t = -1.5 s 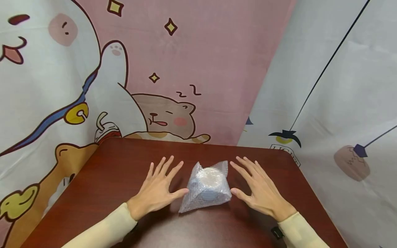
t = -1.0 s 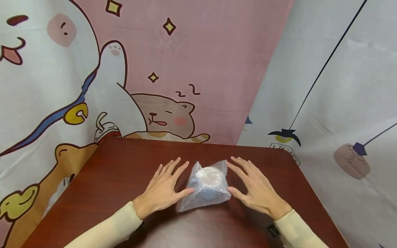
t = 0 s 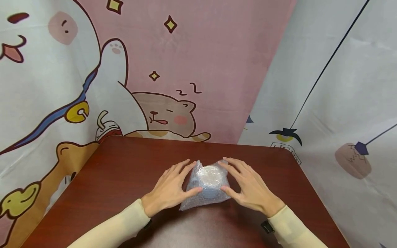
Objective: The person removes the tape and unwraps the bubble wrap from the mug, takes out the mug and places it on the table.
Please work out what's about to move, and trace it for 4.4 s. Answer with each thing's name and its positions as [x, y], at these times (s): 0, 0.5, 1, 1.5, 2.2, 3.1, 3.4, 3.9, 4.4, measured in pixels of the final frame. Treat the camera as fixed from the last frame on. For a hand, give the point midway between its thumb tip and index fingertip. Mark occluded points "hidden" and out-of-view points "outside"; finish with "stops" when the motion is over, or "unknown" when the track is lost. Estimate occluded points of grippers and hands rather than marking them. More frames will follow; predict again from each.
left hand: [204, 175] [206, 175] [208, 175] [207, 175] [204, 175] [199, 174] stops
right hand: [224, 176] [219, 178] [212, 179] stops

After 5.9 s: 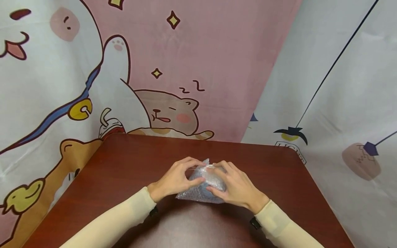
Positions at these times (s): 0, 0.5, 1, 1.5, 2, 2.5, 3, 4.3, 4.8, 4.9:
clear bubble wrap sheet: [204, 185] [205, 186] [207, 186] [211, 186] [219, 186] [221, 187] stops
strip of clear tape: hidden [208, 170] [211, 168] [223, 167] [236, 159] [257, 158] [265, 166] [269, 167] [272, 167] [272, 167]
right hand: [211, 179] [214, 178] [220, 176] [232, 172] [250, 170] [261, 173] [262, 177] [264, 177] [267, 171] [268, 170]

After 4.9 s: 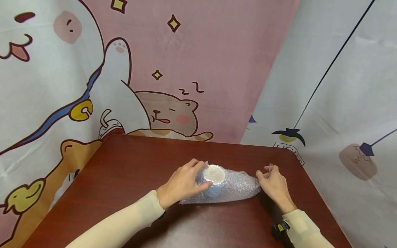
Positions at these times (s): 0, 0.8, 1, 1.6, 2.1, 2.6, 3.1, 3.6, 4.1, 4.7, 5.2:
right hand: [267, 171] [269, 165] [269, 164] [265, 162] [260, 162] [253, 162] [246, 166] [238, 168] [230, 172] [221, 175] [218, 175]

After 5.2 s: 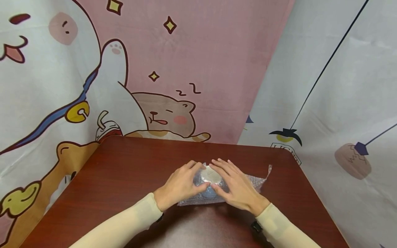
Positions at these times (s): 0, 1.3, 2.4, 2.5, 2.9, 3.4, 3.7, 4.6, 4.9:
clear bubble wrap sheet: [215, 189] [215, 189] [213, 188] [213, 188] [212, 188] [207, 186] [204, 183] stops
left hand: [211, 177] [211, 177] [207, 173] [206, 173] [197, 168] [178, 166] [170, 165] [162, 169] [166, 169]

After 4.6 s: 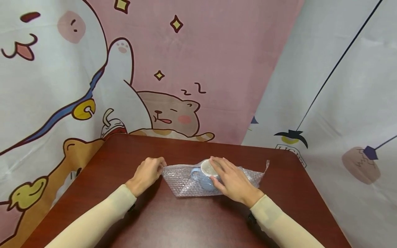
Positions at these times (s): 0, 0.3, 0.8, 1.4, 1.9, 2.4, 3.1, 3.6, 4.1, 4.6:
left hand: [166, 168] [170, 168] [192, 167] [211, 171] stops

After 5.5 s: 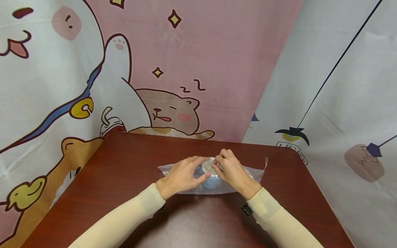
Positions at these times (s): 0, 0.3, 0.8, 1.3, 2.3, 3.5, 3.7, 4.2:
clear bubble wrap sheet: [211, 178] [211, 179] [211, 178] [211, 179] [213, 179] [215, 188] [215, 189] [216, 195]
right hand: [218, 167] [217, 166] [216, 165] [217, 165] [219, 165] [225, 180] [225, 186] [226, 205]

